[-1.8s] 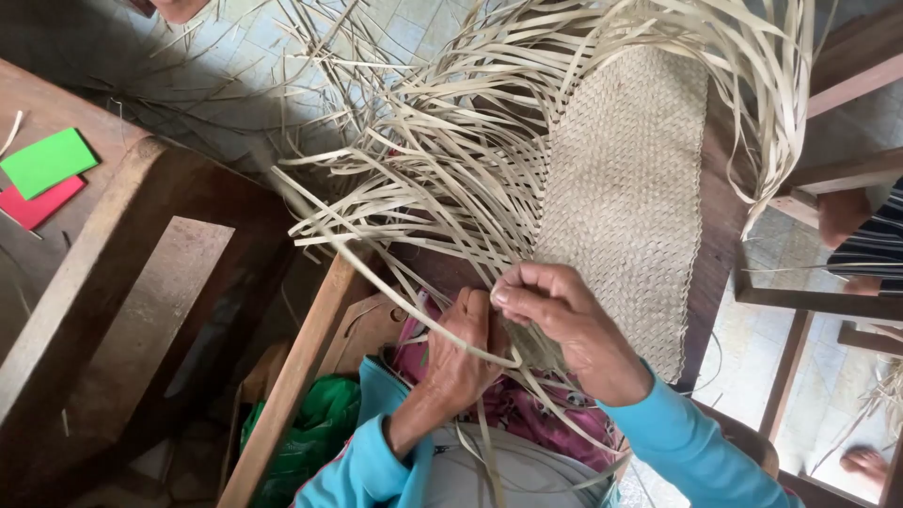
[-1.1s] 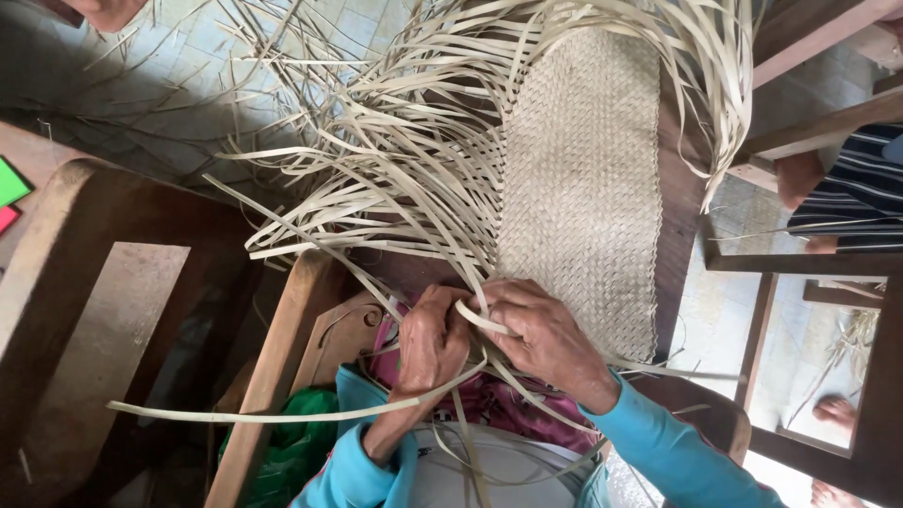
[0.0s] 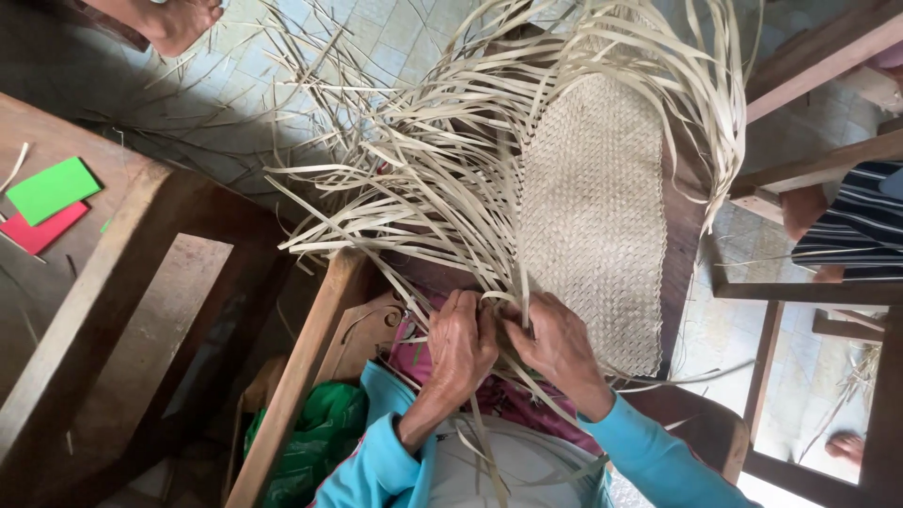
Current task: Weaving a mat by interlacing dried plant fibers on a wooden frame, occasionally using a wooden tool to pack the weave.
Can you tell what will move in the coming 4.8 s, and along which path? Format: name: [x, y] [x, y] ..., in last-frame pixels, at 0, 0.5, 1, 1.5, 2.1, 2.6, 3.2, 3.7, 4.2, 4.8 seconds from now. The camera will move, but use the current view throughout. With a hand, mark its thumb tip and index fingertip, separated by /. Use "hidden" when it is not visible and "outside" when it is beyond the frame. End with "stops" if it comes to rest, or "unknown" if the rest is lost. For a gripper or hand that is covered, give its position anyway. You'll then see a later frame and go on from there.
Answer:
partly woven straw mat: [590, 222] [582, 222] [586, 207] [587, 206] [584, 207] [590, 200] [590, 203] [583, 194] [585, 207] [589, 206]
left hand: [486, 314]/[481, 318] [477, 311]/[477, 317] [482, 316]/[475, 318] [479, 309]/[474, 320] [480, 298]/[480, 312] [491, 308]/[486, 313] [494, 309]/[489, 314] [484, 290]/[484, 303] [476, 313]/[488, 309] [484, 326]/[492, 309]
right hand: [503, 325]/[511, 321] [482, 309]/[487, 317] [461, 258]/[461, 261] [477, 293]/[509, 302] [510, 310]/[524, 321] [503, 290]/[499, 290] [493, 280]/[506, 280] [505, 305]/[525, 305] [523, 302]/[524, 310] [545, 295]/[514, 292]

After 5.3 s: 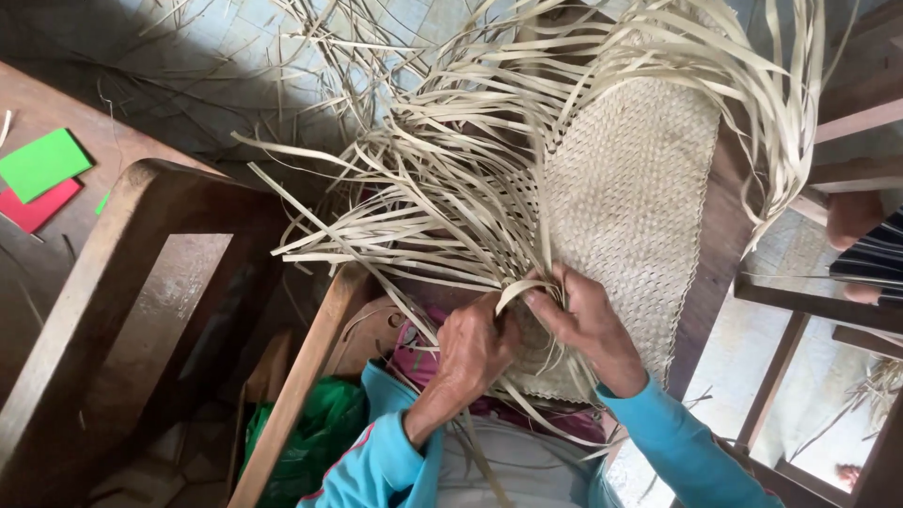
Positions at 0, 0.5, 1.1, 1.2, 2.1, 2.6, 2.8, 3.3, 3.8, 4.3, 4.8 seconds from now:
partly woven straw mat: [624, 226] [622, 217] [621, 228] [624, 231] [626, 253] [621, 243] [623, 259] [633, 269] [634, 282] [656, 271] [671, 267]
long dried fiber strip: hidden hidden hidden hidden hidden hidden hidden hidden hidden [531, 284] [555, 286]
left hand: [512, 322]/[504, 328] [500, 317]/[499, 324] [482, 302]/[487, 316] [499, 297]/[501, 295] [454, 241]/[470, 231] [440, 210]/[443, 205] [448, 219]/[446, 219] [429, 298]/[425, 284] [461, 310]/[451, 313] [537, 330]/[540, 303] [545, 317]/[543, 292]
right hand: [526, 303]/[519, 291] [520, 319]/[516, 297] [497, 370]/[505, 334] [494, 349]/[497, 318] [553, 373]/[542, 340] [611, 403]/[613, 366] [673, 398]/[686, 370] [516, 306]/[506, 296] [506, 296]/[503, 286] [548, 261]/[551, 257] [598, 248]/[591, 257]

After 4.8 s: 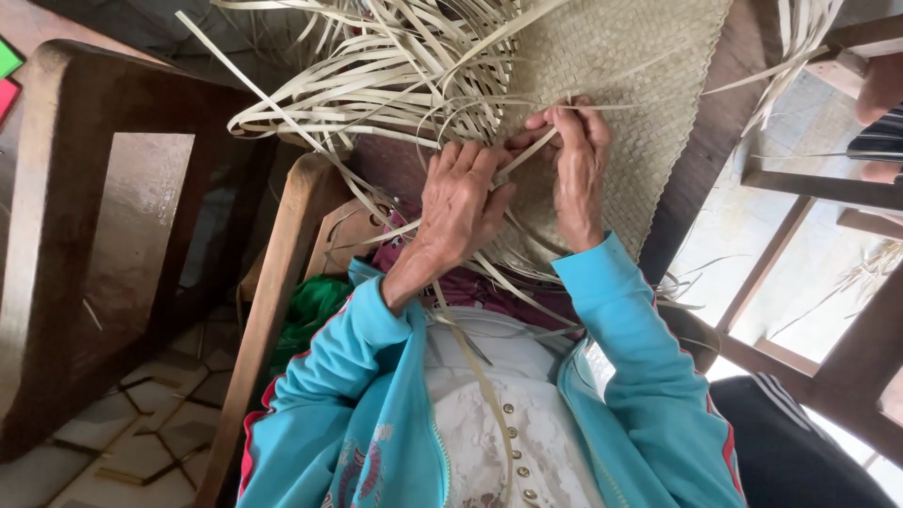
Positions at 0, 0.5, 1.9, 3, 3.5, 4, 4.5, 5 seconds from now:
partly woven straw mat: [610, 92] [609, 86] [569, 112] stops
long dried fiber strip: [519, 158] [503, 175] [472, 203] [526, 250] [528, 258] [531, 263] [531, 269] [531, 271]
left hand: [510, 192]/[506, 165] [453, 228]/[448, 234] [405, 287]/[399, 285] [518, 247]/[520, 258] [523, 253]/[522, 263] [524, 259]/[526, 267] [528, 259]/[532, 267] [525, 264]/[528, 276]
right hand: [565, 110]/[558, 122] [552, 104]/[540, 108] [547, 105]/[539, 98] [535, 244]/[529, 250] [536, 255]/[536, 260] [536, 260]/[538, 269] [535, 266]/[540, 275] [535, 268]/[540, 279]

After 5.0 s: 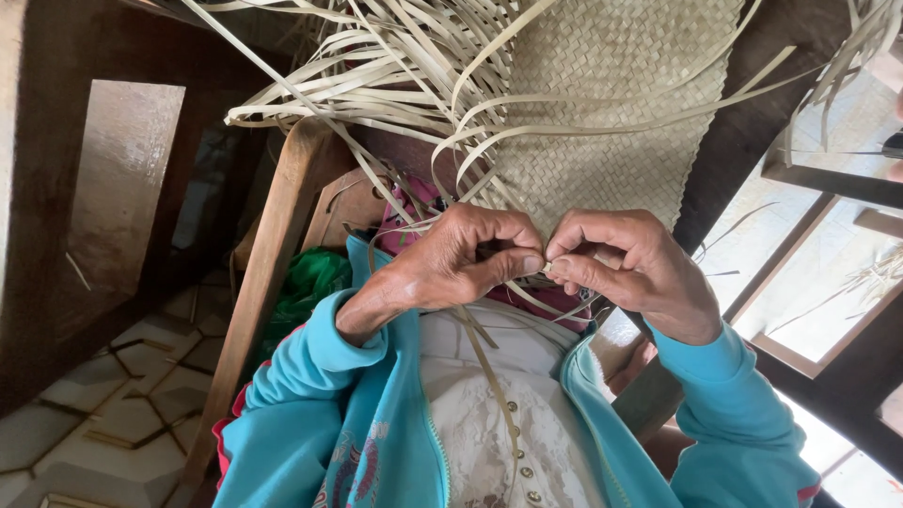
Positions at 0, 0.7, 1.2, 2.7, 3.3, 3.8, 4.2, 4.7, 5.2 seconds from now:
long dried fiber strip: [546, 267] [545, 264] [545, 264] [551, 249] [549, 255] [541, 265] [543, 260] [540, 266] [534, 266]
left hand: [540, 258]/[542, 272] [542, 258]/[538, 273] [552, 257]/[549, 272] [551, 244]/[545, 261] [550, 253]/[546, 269] [537, 262]/[536, 273] [537, 269]/[516, 265] [532, 268]/[524, 265] [519, 258]/[516, 264]
right hand: [551, 263]/[554, 276] [548, 269]/[552, 275] [546, 268]/[543, 272] [555, 258]/[552, 255] [554, 261]/[551, 263] [550, 270]/[549, 274] [554, 262]/[551, 263] [545, 267]/[542, 265] [537, 266]/[525, 262]

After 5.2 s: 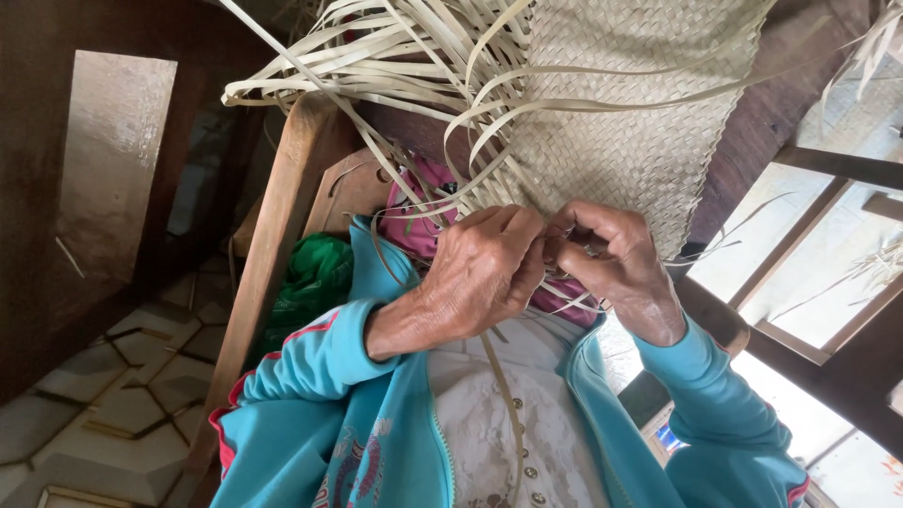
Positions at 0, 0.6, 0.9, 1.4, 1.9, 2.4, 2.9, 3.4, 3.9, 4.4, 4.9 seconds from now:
long dried fiber strip: [549, 251] [557, 250] [552, 237] [555, 238] [559, 235] [560, 243] [564, 251] [573, 231] [586, 237] [588, 238] [602, 245]
left hand: [534, 243]/[531, 249] [539, 245]/[545, 257] [533, 238]/[548, 238] [545, 244]/[554, 239] [548, 243]/[554, 242] [543, 245]/[561, 243] [554, 250]/[569, 253] [584, 251]/[588, 225] [578, 244]/[583, 230] [617, 253]/[575, 234] [593, 254]/[597, 262]
right hand: [552, 251]/[540, 247] [563, 254]/[558, 255] [564, 247]/[559, 247] [562, 239]/[561, 236] [572, 230]/[566, 240] [571, 240]/[566, 240] [570, 252]/[567, 259] [592, 235]/[581, 237] [606, 221]/[590, 222] [608, 221]/[594, 228] [628, 217]/[613, 223]

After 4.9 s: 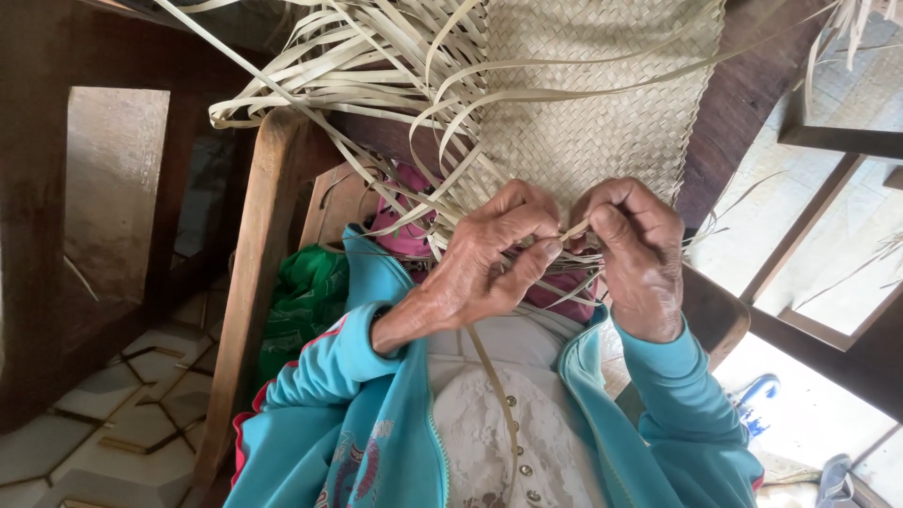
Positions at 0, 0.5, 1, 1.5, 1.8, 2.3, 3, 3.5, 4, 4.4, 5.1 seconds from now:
long dried fiber strip: [569, 234] [557, 227] [566, 225] [568, 229] [570, 224] [575, 234] [578, 239] [584, 222] [589, 214] [582, 206] [586, 187]
left hand: [555, 243]/[560, 251] [534, 236]/[541, 242] [563, 249]/[556, 237] [577, 248]/[556, 231] [567, 234]/[563, 237] [565, 251]/[550, 271] [524, 264]/[533, 275] [495, 249]/[478, 274] [474, 247]/[487, 256] [430, 238]/[426, 260] [324, 244]/[320, 242]
right hand: [595, 206]/[582, 213] [622, 218]/[604, 203] [590, 211]/[574, 210] [585, 217]/[575, 212] [588, 213]/[577, 208] [633, 201]/[612, 203] [695, 182]/[675, 195] [747, 164]/[729, 179] [790, 154]/[771, 176] [862, 143]/[837, 161] [863, 154]/[867, 151]

